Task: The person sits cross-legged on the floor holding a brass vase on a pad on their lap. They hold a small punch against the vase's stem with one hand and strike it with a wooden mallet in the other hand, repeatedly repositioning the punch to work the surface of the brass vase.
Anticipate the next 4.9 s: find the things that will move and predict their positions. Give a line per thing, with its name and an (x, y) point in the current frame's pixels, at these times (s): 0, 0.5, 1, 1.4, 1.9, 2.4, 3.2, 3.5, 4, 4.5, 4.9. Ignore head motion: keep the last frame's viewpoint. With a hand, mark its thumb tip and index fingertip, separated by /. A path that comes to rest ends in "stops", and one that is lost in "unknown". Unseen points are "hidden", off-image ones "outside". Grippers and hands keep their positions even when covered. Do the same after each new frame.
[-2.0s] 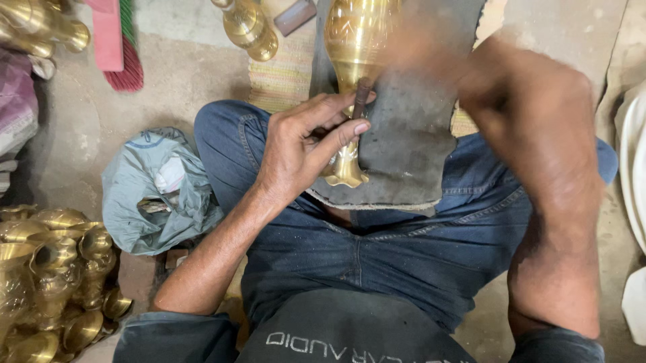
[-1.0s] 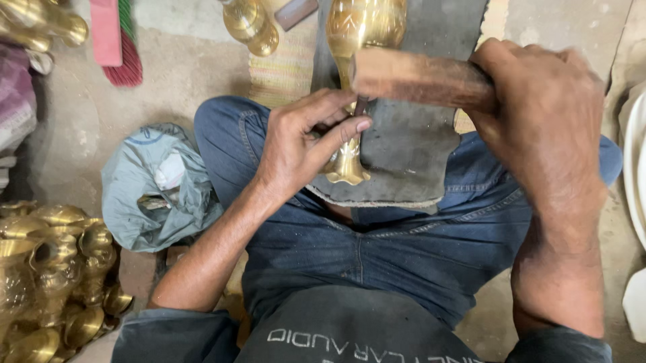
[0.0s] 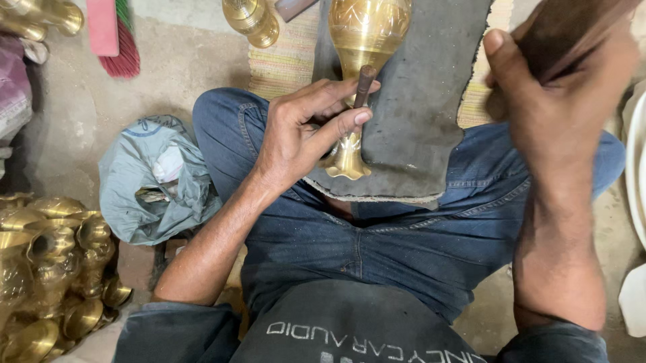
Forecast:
wooden mallet: (560, 40) (479, 39) (455, 53) (454, 55) (440, 71) (456, 53) (353, 178) (364, 184) (447, 70) (492, 51) (462, 69)
small dark metal punch: (361, 95) (359, 95) (354, 97) (353, 97) (352, 101) (350, 101) (318, 75) (363, 98) stops
left hand: (363, 121)/(366, 82) (361, 122)/(366, 84) (360, 120)/(367, 87) (357, 123)/(364, 90) (359, 121)/(363, 94) (354, 123)/(363, 91) (330, 89)/(320, 54) (367, 118)/(366, 77) (367, 118)/(366, 84) (366, 119)/(364, 81) (361, 121)/(359, 87)
right hand: (485, 57)/(506, 74) (484, 84)/(505, 71) (461, 81)/(499, 64) (464, 86)/(494, 62) (481, 82)/(500, 65) (468, 96)/(494, 71) (373, 190)/(375, 162) (380, 205)/(382, 166) (452, 107)/(471, 58) (461, 79)/(499, 65) (457, 92)/(483, 71)

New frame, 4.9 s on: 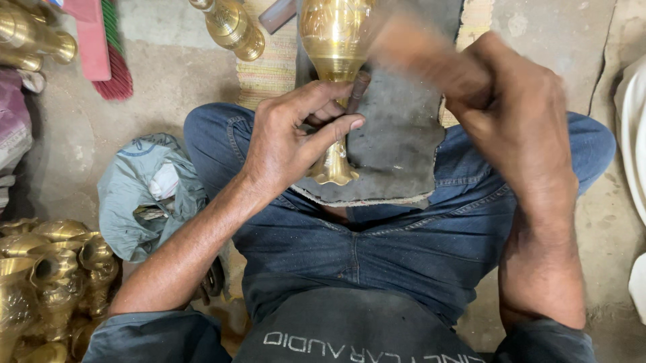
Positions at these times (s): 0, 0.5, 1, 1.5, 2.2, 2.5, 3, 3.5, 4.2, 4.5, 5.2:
wooden mallet: (449, 66) (467, 50) (438, 77) (446, 72) (439, 72) (467, 47) (436, 76) (432, 72) (435, 76) (463, 53) (443, 73)
left hand: (353, 125)/(348, 92) (357, 123)/(352, 89) (358, 122)/(354, 85) (360, 122)/(356, 83) (358, 120)/(353, 84) (358, 121)/(354, 86) (358, 123)/(355, 89) (359, 121)/(357, 82) (357, 122)/(354, 92) (356, 121)/(359, 77) (360, 118)/(359, 85)
right hand: (446, 89)/(470, 66) (449, 88)/(474, 72) (455, 92)/(476, 76) (469, 90)/(487, 66) (459, 92)/(481, 73) (447, 78)/(480, 70) (460, 102)/(473, 72) (462, 100)/(483, 76) (451, 93)/(469, 69) (465, 77)/(487, 54) (466, 96)/(482, 68)

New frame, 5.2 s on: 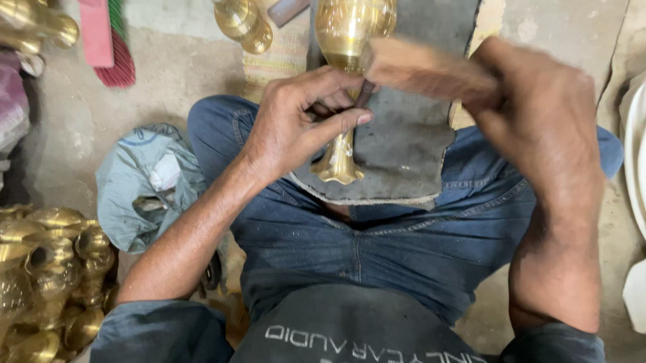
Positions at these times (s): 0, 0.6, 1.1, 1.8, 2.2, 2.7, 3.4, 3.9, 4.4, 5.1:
wooden mallet: (449, 76) (492, 44) (514, 46) (568, 47) (575, 49) (472, 60) (426, 104) (349, 204) (352, 209) (428, 78)
small dark metal punch: (364, 95) (366, 91) (365, 92) (363, 93) (362, 93) (361, 94) (351, 94) (340, 40) (349, 106) (341, 111)
left hand: (364, 117)/(365, 83) (364, 119)/(368, 80) (362, 118)/(366, 79) (362, 121)/(371, 85) (361, 121)/(370, 84) (359, 120)/(369, 86) (351, 114)/(354, 97) (351, 51)/(345, 22) (358, 123)/(349, 86) (352, 126)/(337, 97)
right hand: (471, 100)/(489, 73) (458, 88)/(481, 57) (460, 65)/(492, 53) (482, 67)/(510, 65) (497, 55)/(533, 46) (475, 92)/(493, 77) (441, 129)/(452, 116) (352, 191)/(341, 171) (366, 195)/(351, 174) (451, 101)/(459, 64)

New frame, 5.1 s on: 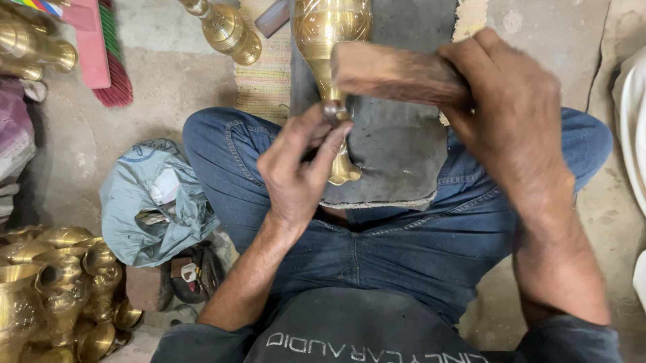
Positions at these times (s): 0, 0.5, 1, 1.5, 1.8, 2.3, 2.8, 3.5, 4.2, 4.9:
wooden mallet: (419, 77) (414, 53) (415, 62) (424, 51) (413, 83) (417, 72) (438, 40) (419, 47) (419, 78) (450, 70)
small dark metal punch: (334, 115) (327, 120) (325, 120) (327, 115) (329, 124) (333, 116) (332, 106) (328, 115) (333, 119) (347, 115)
left hand: (347, 129)/(330, 102) (340, 130)/(318, 107) (339, 127)/(316, 111) (340, 129)/(321, 105) (343, 129)/(326, 110) (343, 125)/(326, 100) (344, 127)/(326, 93) (341, 126)/(323, 97) (343, 125)/(326, 101) (351, 132)/(340, 103)
right hand: (444, 98)/(448, 61) (466, 54)/(462, 18) (465, 63)/(470, 36) (457, 80)/(474, 52) (480, 79)/(481, 60) (474, 84)/(483, 58) (454, 84)/(469, 48) (468, 76)/(474, 43) (477, 82)/(488, 66) (472, 103)/(484, 77)

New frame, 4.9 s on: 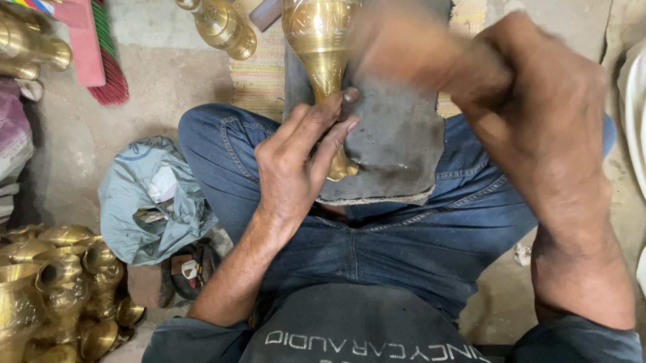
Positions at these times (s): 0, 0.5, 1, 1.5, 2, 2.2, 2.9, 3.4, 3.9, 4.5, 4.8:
wooden mallet: (449, 61) (429, 91) (430, 81) (451, 29) (436, 57) (427, 65) (433, 55) (465, 41) (422, 69) (467, 36) (427, 64)
small dark metal punch: (345, 109) (345, 104) (344, 100) (342, 95) (342, 96) (342, 99) (343, 95) (346, 94) (345, 99) stops
left hand: (350, 126)/(338, 97) (349, 131)/(331, 120) (348, 123)/(337, 87) stops
right hand: (472, 95)/(485, 67) (476, 101)/(479, 76) (447, 100)/(459, 67) (447, 65)/(479, 41) (438, 81)/(467, 53) (451, 73)/(470, 52) (430, 77)/(467, 61) (447, 86)/(460, 64) (447, 80)/(468, 53) (459, 78)/(478, 58) (458, 78)/(477, 57)

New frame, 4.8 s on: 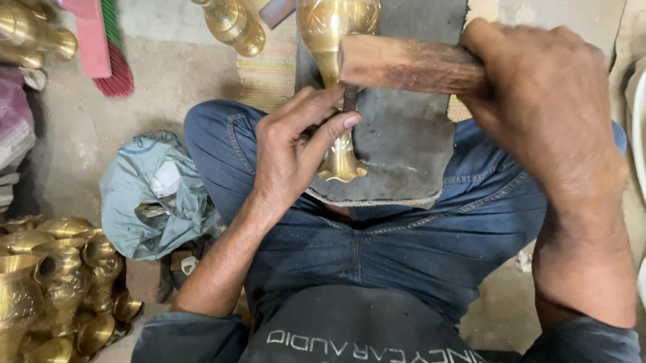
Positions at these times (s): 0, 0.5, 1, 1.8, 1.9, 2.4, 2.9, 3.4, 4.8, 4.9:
wooden mallet: (434, 68) (436, 63) (440, 61) (465, 48) (434, 73) (456, 46) (444, 75) (460, 44) (439, 74) (473, 46)
small dark metal punch: (349, 100) (354, 93) (356, 88) (352, 109) (351, 110) (356, 107) (356, 96) stops
left hand: (355, 120)/(345, 83) (360, 116)/(351, 86) (359, 114)/(352, 80) (356, 132)/(352, 97) (355, 130)/(348, 106) (361, 131)/(350, 101) (358, 120)/(359, 85) (358, 122)/(362, 82) (355, 122)/(355, 96) (353, 122)/(360, 87)
right hand: (464, 83)/(485, 63) (463, 78)/(483, 53) (466, 75)/(487, 52) (460, 86)/(492, 56) (477, 86)/(488, 60) (450, 71)/(480, 48) (460, 92)/(470, 61) (464, 86)/(487, 66) (465, 87)/(488, 67) (455, 78)/(482, 53)

